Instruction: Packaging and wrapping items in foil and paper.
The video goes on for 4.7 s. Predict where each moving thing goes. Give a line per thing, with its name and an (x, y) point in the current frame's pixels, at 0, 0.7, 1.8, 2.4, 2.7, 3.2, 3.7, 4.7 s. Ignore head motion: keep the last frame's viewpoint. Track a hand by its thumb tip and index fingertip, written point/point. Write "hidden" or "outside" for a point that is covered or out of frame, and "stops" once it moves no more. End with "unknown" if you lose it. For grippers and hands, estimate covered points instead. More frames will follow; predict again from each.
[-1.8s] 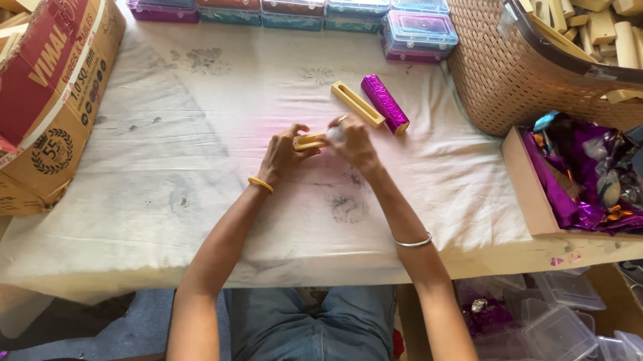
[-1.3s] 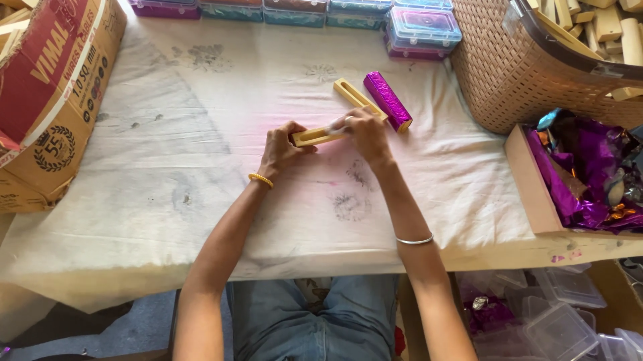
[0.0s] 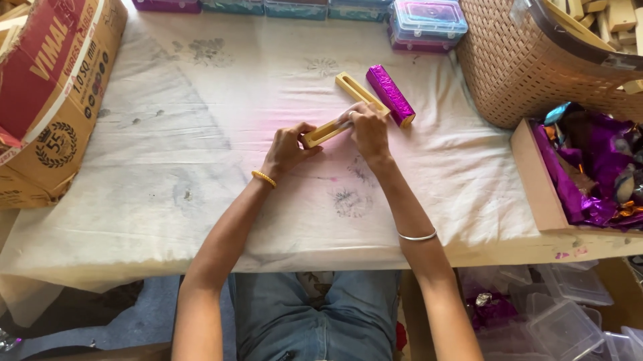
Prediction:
small white cloth: (346, 121) (350, 128) (308, 122) (349, 118) (306, 118) (346, 147) (349, 141) (369, 128)
left hand: (320, 148)/(315, 129) (318, 147)/(314, 124) (301, 118)/(296, 104) (317, 134)/(310, 112) (319, 132)/(305, 114) (323, 133)/(316, 124) (304, 119)/(296, 110) (323, 136)/(322, 137)
right hand: (350, 119)/(342, 120) (344, 123)/(337, 120) (295, 150)/(300, 120) (344, 107)/(350, 99) (312, 127)/(312, 122) (338, 116)/(343, 125) (327, 140)/(339, 120) (368, 98)/(367, 98)

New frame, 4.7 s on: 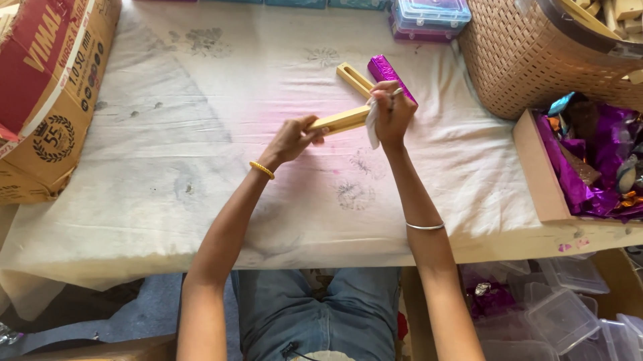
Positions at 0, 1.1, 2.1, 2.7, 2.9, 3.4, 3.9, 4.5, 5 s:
slotted wooden block: (342, 121) (351, 114) (330, 97) (318, 119) (315, 122) (317, 123) (326, 119) (321, 116) (329, 120)
small white cloth: (372, 122) (389, 100) (346, 100) (312, 125) (326, 120) (318, 125) (323, 119) (346, 112) (369, 104)
left hand: (325, 131)/(324, 132) (331, 133)/(326, 140) (313, 117)/(316, 118) (289, 106)/(302, 131) (290, 106)/(303, 130) (296, 110)/(305, 133) (290, 108)/(305, 133) (287, 110)/(302, 135) (327, 131)/(321, 118)
right hand: (371, 92)/(370, 92) (409, 82)/(383, 96) (344, 97)/(347, 94) (307, 136)/(307, 119) (320, 121)/(323, 115) (314, 127)/(317, 122) (301, 140)/(287, 113) (303, 136)/(316, 95) (345, 105)/(337, 95)

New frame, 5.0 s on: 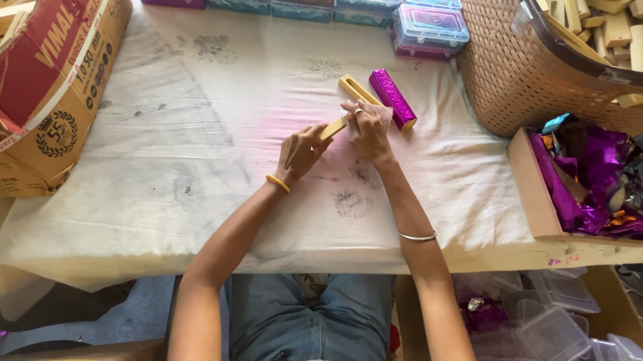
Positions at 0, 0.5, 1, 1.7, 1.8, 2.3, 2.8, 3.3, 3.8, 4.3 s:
slotted wooden block: (335, 127) (330, 127) (335, 129) (332, 133) (335, 129) (336, 126) (331, 103) (342, 116) (309, 98) (323, 107)
small white cloth: (374, 114) (345, 130) (329, 149) (349, 132) (356, 124) (361, 107) (343, 126) (356, 116) (319, 121) (334, 116)
left hand: (332, 138)/(326, 126) (320, 131)/(315, 126) (326, 137)/(338, 126) (316, 131)/(324, 117) (317, 130)/(321, 118) (321, 136)/(325, 123) (327, 133)/(327, 139) (342, 145)/(333, 145) (312, 122)/(313, 134) (328, 137)/(317, 142)
right hand: (351, 114)/(344, 104) (340, 125)/(348, 114) (318, 133)/(318, 138) (348, 118)/(346, 122) (359, 110)/(351, 114) (373, 98)/(364, 98) (339, 115)/(323, 102) (351, 107)/(348, 93) (313, 128)/(317, 113) (328, 119)/(334, 115)

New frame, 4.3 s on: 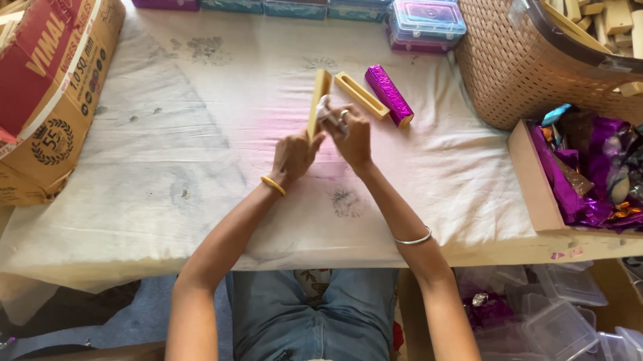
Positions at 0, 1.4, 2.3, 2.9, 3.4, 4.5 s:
slotted wooden block: (318, 105) (338, 102) (354, 128) (334, 93) (331, 126) (303, 122)
small white cloth: (329, 113) (330, 120) (371, 113) (343, 120) (333, 128) (329, 131)
left hand: (323, 135)/(313, 140) (337, 143)/(329, 150) (339, 139)/(340, 162) (307, 117)/(300, 100) (322, 126)/(314, 115) (269, 102)/(278, 106)
right hand: (323, 117)/(329, 113) (331, 115)/(325, 110) (383, 88)/(371, 87) (328, 116)/(338, 101) (328, 122)/(330, 114) (315, 136)/(320, 112)

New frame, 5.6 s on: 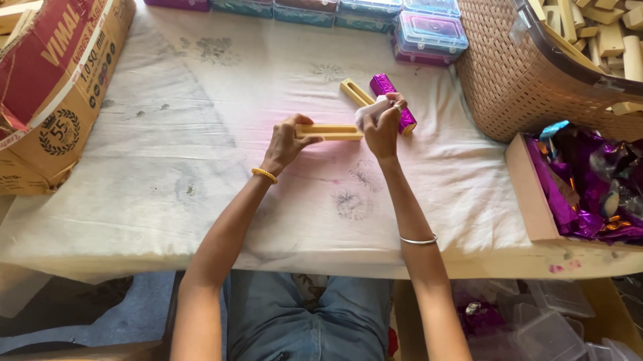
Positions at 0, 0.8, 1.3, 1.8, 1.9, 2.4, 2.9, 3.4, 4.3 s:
small white cloth: (371, 110) (345, 124) (353, 117) (357, 118) (355, 117) (360, 118) (349, 123) (333, 110) (334, 128)
left hand: (321, 137)/(312, 122) (319, 140)/(311, 121) (323, 142)/(315, 123) (324, 142)/(317, 123) (326, 144)/(318, 126) (324, 141)/(318, 123) (324, 141)/(319, 121) (322, 139)/(313, 116) (311, 140)/(304, 111)
right hand: (370, 110)/(387, 96) (329, 140)/(342, 128) (341, 123)/(353, 120) (352, 123)/(359, 116) (349, 121)/(355, 109) (367, 115)/(364, 113) (351, 123)/(348, 120) (344, 123)/(338, 117) (306, 151)/(305, 128)

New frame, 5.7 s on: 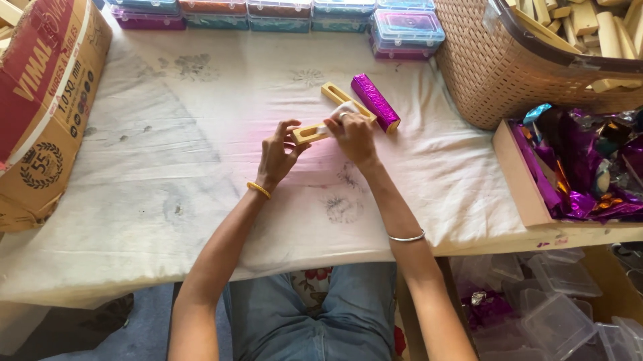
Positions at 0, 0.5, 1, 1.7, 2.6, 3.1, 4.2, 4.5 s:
slotted wooden block: (320, 131) (321, 132) (322, 131) (324, 135) (319, 134) (324, 133) (323, 125) (337, 138)
small white cloth: (340, 114) (345, 114) (347, 112) (359, 119) (332, 124) (303, 131) (339, 107) (335, 115)
left hand: (310, 142)/(300, 121) (311, 144)/(299, 121) (311, 145)/(303, 121) (308, 145)/(299, 118) (303, 131)/(303, 137) (282, 118)/(308, 131) (309, 138)/(314, 135) (339, 163)/(334, 132)
right hand: (323, 122)/(330, 125) (322, 122)/(331, 124) (324, 124)/(333, 123) (328, 123)/(327, 119) (328, 121)/(333, 118) (303, 135)/(294, 120) (347, 106)/(338, 107) (355, 106)/(339, 109)

